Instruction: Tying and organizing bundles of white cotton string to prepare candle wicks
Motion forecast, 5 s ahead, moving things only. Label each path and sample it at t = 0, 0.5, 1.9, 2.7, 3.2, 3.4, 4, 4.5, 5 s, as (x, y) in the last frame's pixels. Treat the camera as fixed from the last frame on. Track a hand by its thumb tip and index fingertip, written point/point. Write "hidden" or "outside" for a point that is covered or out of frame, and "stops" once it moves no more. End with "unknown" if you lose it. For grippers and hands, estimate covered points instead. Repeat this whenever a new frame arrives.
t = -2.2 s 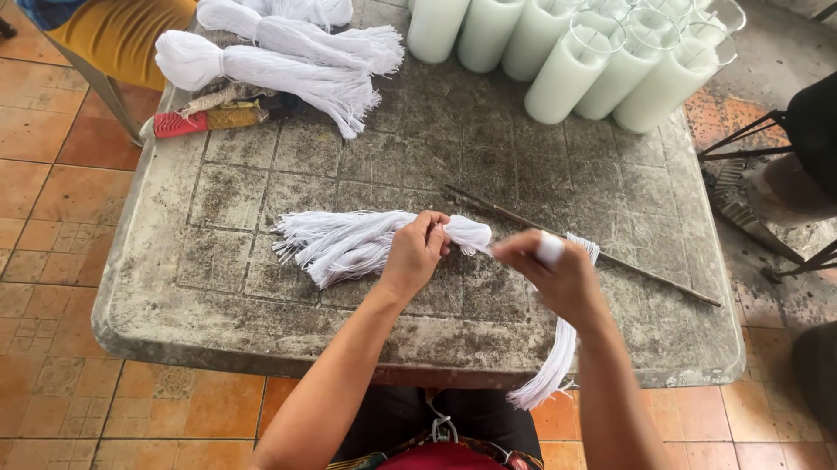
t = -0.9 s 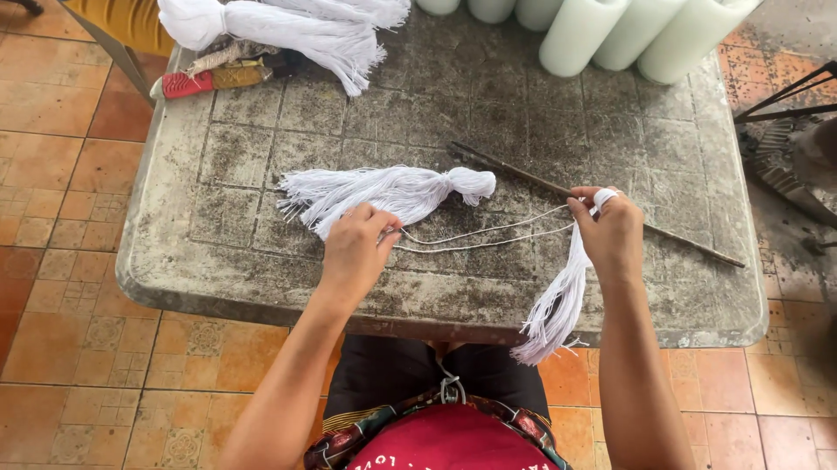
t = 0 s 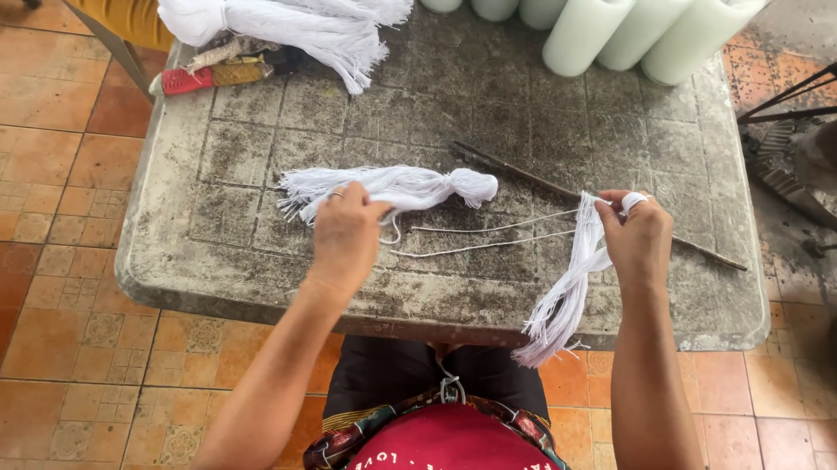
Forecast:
small bunch of looped white wicks: (632, 204) (623, 205) (579, 250) (603, 254) (550, 270) (570, 254) (556, 272) (546, 273) (535, 289)
single white string: (494, 236) (491, 236) (500, 257) (471, 269) (464, 277) (510, 261) (527, 248) (521, 248) (503, 237)
left hand: (386, 225)/(387, 222) (403, 243)/(392, 241) (475, 236)/(472, 237) (507, 273)/(516, 263) (516, 272)/(508, 276) (545, 292)/(526, 278) (519, 245)/(514, 249) (511, 242)/(511, 254) (478, 229)/(485, 242)
right hand: (598, 206)/(601, 198) (587, 207)/(592, 199) (529, 255)/(534, 238) (530, 278)/(526, 274) (525, 247)/(525, 248) (533, 238)/(537, 240) (525, 254)/(532, 253) (526, 251)/(521, 256) (527, 247)/(519, 252)

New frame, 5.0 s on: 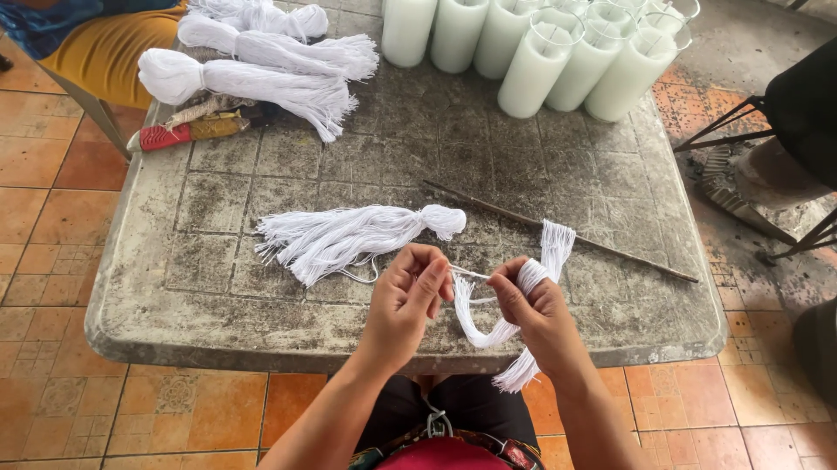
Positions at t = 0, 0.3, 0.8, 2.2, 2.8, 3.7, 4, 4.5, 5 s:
thin wooden stick: (560, 234) (560, 234) (560, 234) (560, 234) (560, 234) (560, 234) (560, 234) (560, 237) (566, 265)
small bunch of looped white wicks: (504, 320) (502, 301) (532, 283) (509, 287) (521, 297) (514, 276) (508, 279) (481, 290) (441, 290)
long bunch of looped white wicks: (531, 350) (531, 350) (531, 350) (531, 350) (531, 350) (531, 350) (531, 350) (531, 350) (608, 321)
single white string: (469, 273) (484, 264) (496, 274) (489, 271) hidden hidden hidden hidden hidden
left hand: (445, 268)/(452, 279) (469, 274)/(470, 285) (470, 284)/(472, 296) (481, 267)/(481, 266) (499, 298)/(487, 298) (528, 297)/(515, 275) (515, 288)/(506, 275) (483, 248)/(480, 248) (412, 221)/(407, 218)
right hand: (492, 281)/(486, 286) (480, 290)/(477, 277) (516, 266)/(517, 245) (491, 300)/(497, 303) (555, 266)/(525, 249) (545, 270)/(528, 273) (543, 289)/(512, 267) (594, 254)/(597, 242) (618, 282)/(616, 275)

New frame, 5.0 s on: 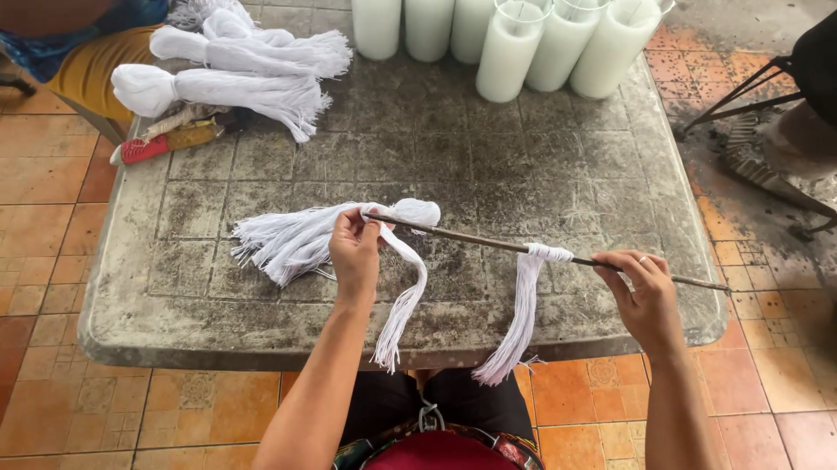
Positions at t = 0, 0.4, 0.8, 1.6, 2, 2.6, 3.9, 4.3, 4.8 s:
thin wooden stick: (545, 252) (548, 252) (551, 251) (513, 242) (503, 258) (538, 221) stops
small bunch of looped white wicks: (413, 285) (411, 284) (413, 282) (432, 280) (474, 271) hidden hidden hidden hidden
long bunch of looped white wicks: (523, 316) (526, 315) (528, 316) (521, 312) (509, 322) (526, 299) (502, 270) stops
left hand: (379, 216)/(375, 213) (368, 217)/(362, 214) (366, 219)/(365, 217) (480, 256)/(486, 250) (521, 280)/(533, 263) (530, 393)/(521, 400) (390, 250)/(387, 222) (410, 226)/(400, 216) (411, 218)/(402, 216)
right hand: (598, 268)/(595, 260) (600, 266)/(598, 260) (600, 265)/(597, 259) (572, 258)/(570, 251) (591, 267)/(589, 255) (577, 235)/(575, 223) (406, 274)/(402, 268) (427, 218)/(425, 214) (419, 228)/(419, 218)

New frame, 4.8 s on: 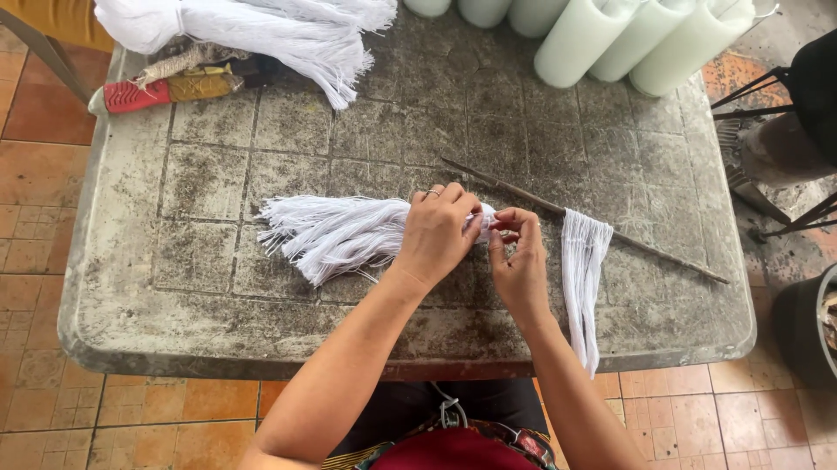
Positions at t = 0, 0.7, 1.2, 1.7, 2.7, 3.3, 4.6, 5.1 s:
knotted bundle of white string: (373, 230) (375, 229) (374, 231) (361, 243) (374, 237) stops
single white string: hidden hidden (518, 228) (716, 366) (487, 288) (469, 289) (518, 291) (497, 320)
left hand: (483, 217)/(473, 215) (474, 218)/(479, 217) (461, 226)/(464, 225) (444, 228)/(451, 213) (462, 311)/(461, 302) (432, 289)/(421, 285) (442, 306)/(435, 309) (485, 343)/(481, 346)
right hand: (495, 231)/(498, 221) (492, 213)/(481, 228) (556, 231)/(550, 233) (767, 397)/(745, 391) (509, 303)/(514, 293) (482, 320)/(484, 276) (597, 269)/(605, 280) (507, 310)/(511, 308)

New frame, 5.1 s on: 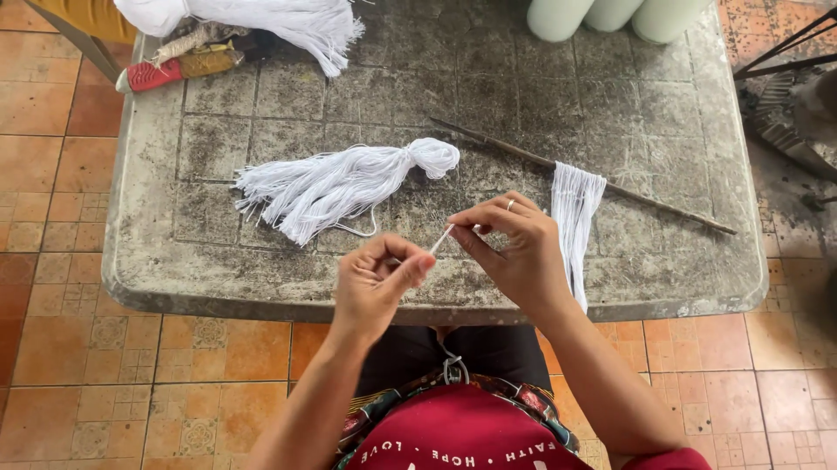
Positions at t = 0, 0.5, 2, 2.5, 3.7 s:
single white string: (442, 239) (418, 298) (482, 254) (479, 250) (485, 266)
left hand: (431, 260)/(430, 265) (467, 260)/(467, 253) (471, 240)/(471, 251) (455, 232)/(460, 246) (429, 205)/(428, 178)
right hand: (451, 230)/(451, 225) (473, 265)/(476, 256) (503, 244)/(493, 257) (505, 245)/(500, 257) (530, 228)/(497, 187)

